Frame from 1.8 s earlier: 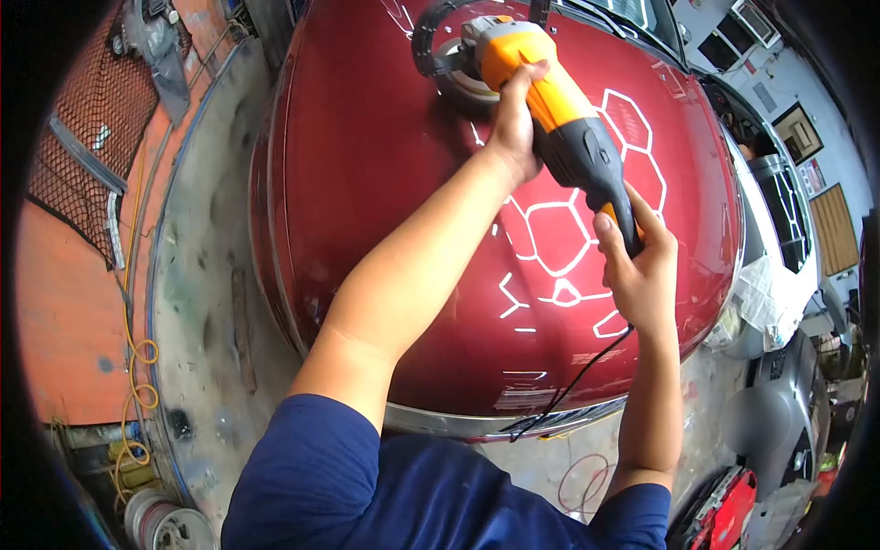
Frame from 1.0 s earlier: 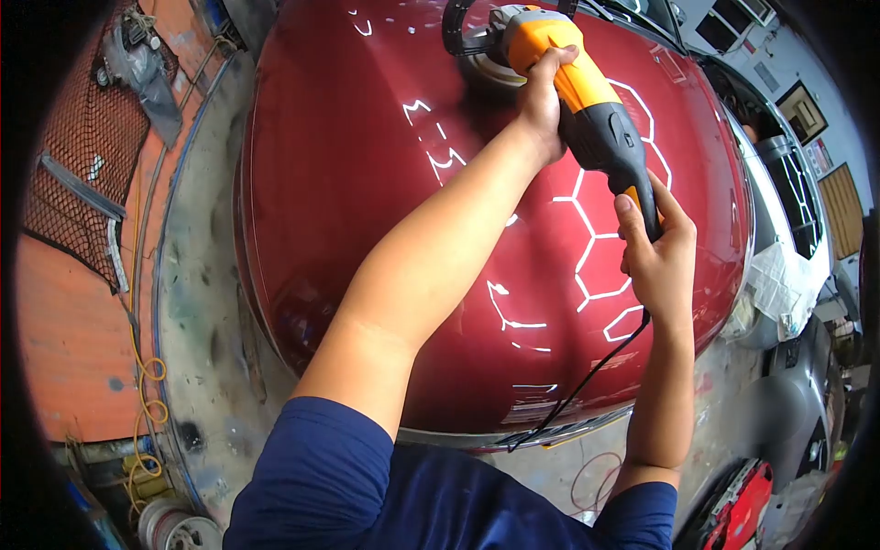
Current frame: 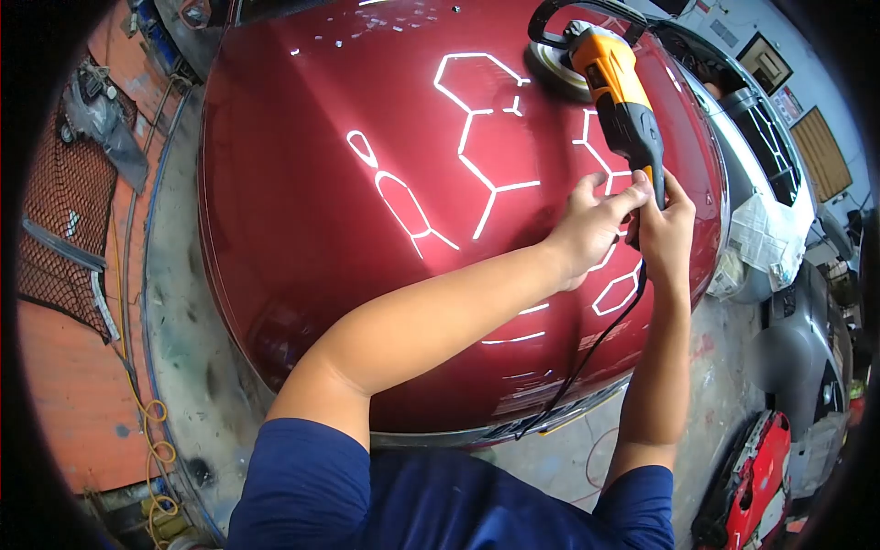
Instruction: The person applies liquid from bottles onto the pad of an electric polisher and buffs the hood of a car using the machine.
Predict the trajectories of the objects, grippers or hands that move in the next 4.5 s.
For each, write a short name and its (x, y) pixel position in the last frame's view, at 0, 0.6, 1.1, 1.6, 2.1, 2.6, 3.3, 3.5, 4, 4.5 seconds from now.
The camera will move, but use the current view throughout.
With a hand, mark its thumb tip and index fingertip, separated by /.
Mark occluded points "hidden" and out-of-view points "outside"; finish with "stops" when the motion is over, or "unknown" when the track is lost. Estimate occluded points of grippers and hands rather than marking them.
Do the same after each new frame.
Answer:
orange and black electric polisher: (619, 99) (528, 124) (545, 151) (678, 164) (629, 170) (529, 221) (642, 197) (668, 210) (683, 227) (652, 223)
left hand: (648, 182)/(603, 183) (591, 267)/(588, 250) (585, 287)/(604, 281) (680, 257)/(683, 269) (652, 300)/(651, 282) (594, 373)/(601, 363) (652, 331)/(653, 321) (667, 328)/(665, 315) (675, 340)/(674, 327) (656, 354)/(656, 344)
right hand: (639, 170)/(636, 167) (565, 246)/(588, 203) (587, 277)/(611, 230) (671, 248)/(677, 232) (637, 286)/(648, 250) (582, 364)/(604, 306) (651, 311)/(672, 278) (661, 309)/(680, 281) (667, 322)/(685, 292) (650, 335)/(669, 299)

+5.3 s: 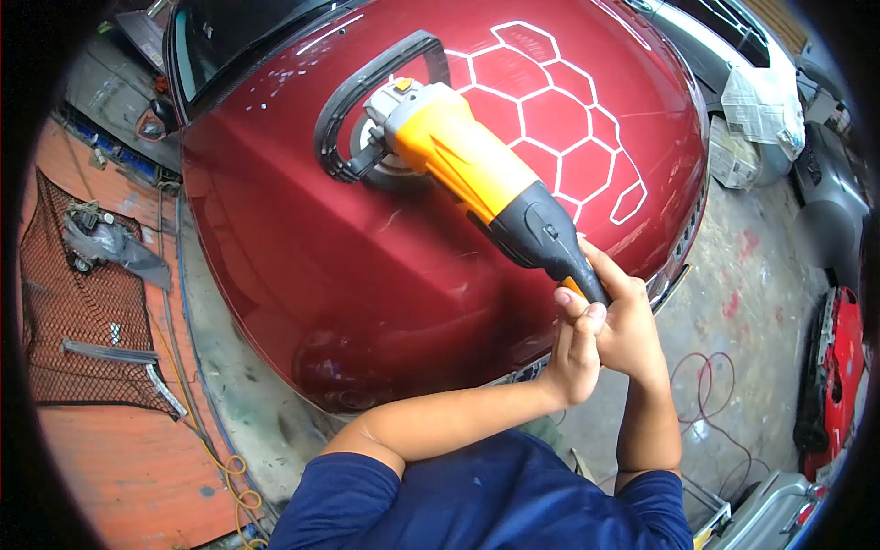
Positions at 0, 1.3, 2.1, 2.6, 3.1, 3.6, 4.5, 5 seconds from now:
orange and black electric polisher: (474, 172) (606, 153) (584, 270) (305, 159) (207, 119) (189, 115) (245, 66) (295, 28)
left hand: (593, 308)/(603, 296) (657, 295)/(658, 285) (500, 284)/(453, 231) (346, 303)/(324, 266) (382, 271)/(390, 230) (304, 247)/(301, 221) (342, 296)/(359, 247) (364, 279)/(379, 234)
right hand: (560, 296)/(570, 239) (635, 276)/(649, 245) (615, 393)/(631, 354) (388, 237)/(401, 189) (241, 131)/(261, 119) (209, 120)/(228, 112) (271, 77)/(295, 70) (319, 44)/(342, 45)

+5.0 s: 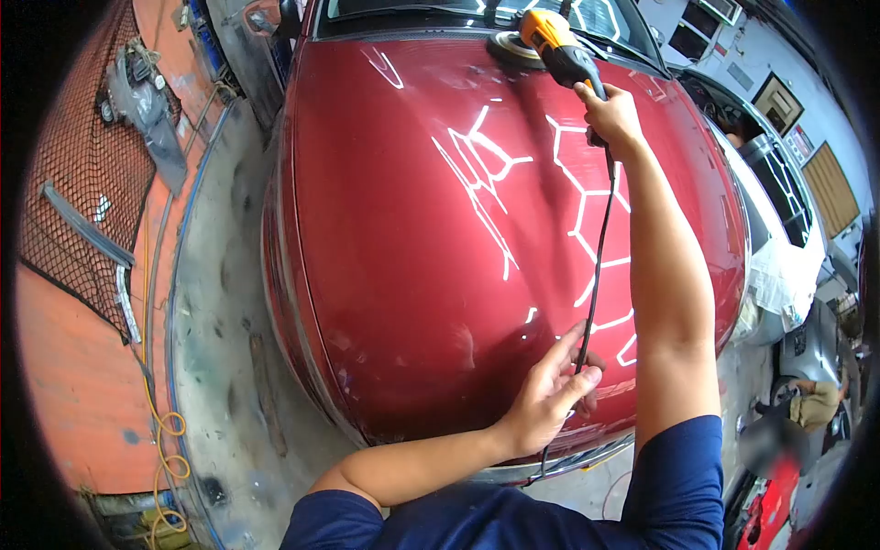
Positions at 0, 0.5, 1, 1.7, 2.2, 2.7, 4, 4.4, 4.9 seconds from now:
orange and black electric polisher: (558, 48) (574, 52) (617, 74) (609, 99) (534, 75) (498, 82) (472, 69) (528, 126) (441, 50)
left hand: (594, 371)/(587, 322) (607, 371)/(598, 324) (611, 385)/(607, 340) (609, 432)/(606, 386) (604, 427)/(604, 379) (524, 104)/(530, 120) (479, 51)/(490, 69) (553, 116)/(529, 122) (452, 32)/(467, 50)
right hand: (575, 86)/(583, 100) (591, 88)/(597, 100) (627, 113)/(633, 126) (629, 159)/(633, 170) (561, 134)/(573, 145) (537, 154)/(550, 147) (512, 136)/(528, 132) (588, 234)/(597, 209) (479, 104)/(499, 104)

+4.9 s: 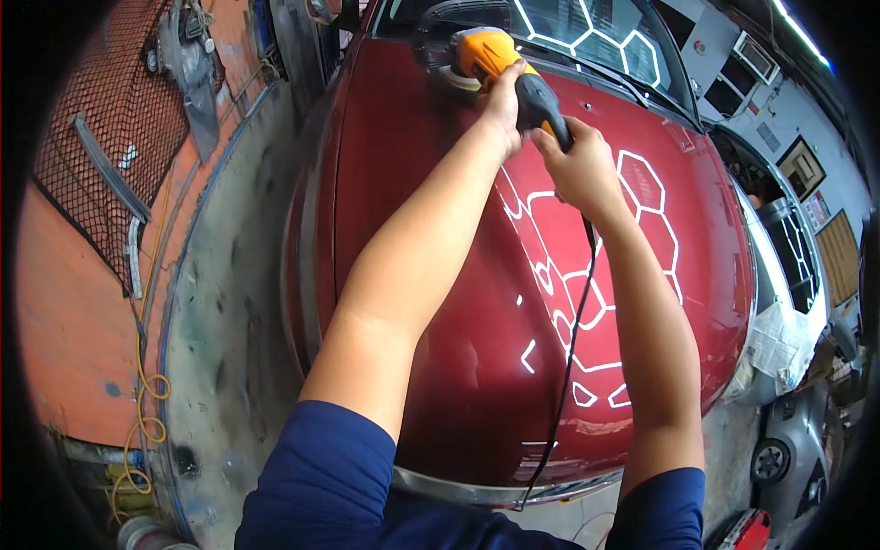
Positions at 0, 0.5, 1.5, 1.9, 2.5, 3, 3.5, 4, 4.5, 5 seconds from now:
orange and black electric polisher: (506, 74) (495, 47) (612, 90) (613, 93) (493, 52) (486, 49) (531, 59) (573, 72) (604, 86) (628, 100)
left hand: (518, 59)/(528, 79) (521, 61)/(524, 72) (638, 110)/(624, 112) (640, 112)/(623, 115) (525, 63)/(519, 72) (518, 58)/(519, 69) (563, 74)/(557, 81) (600, 91)/(592, 95) (632, 107)/(622, 111) (652, 122)/(642, 127)
right hand: (536, 134)/(552, 137) (509, 88)/(521, 96) (625, 135)/(625, 147) (628, 140)/(627, 149) (510, 97)/(520, 105) (505, 97)/(518, 100) (550, 108)/(562, 114) (586, 123)/(594, 128) (618, 133)/(622, 140) (642, 150)/(641, 155)

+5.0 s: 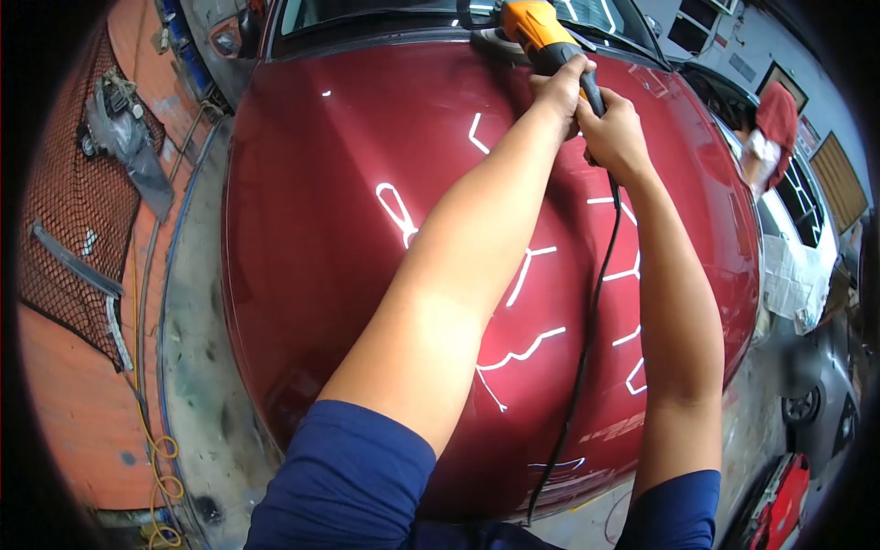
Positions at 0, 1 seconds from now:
orange and black electric polisher: (545, 39) (604, 73)
left hand: (587, 60)/(577, 69) (653, 98)/(640, 108)
right hand: (576, 99)/(579, 107) (639, 148)/(646, 157)

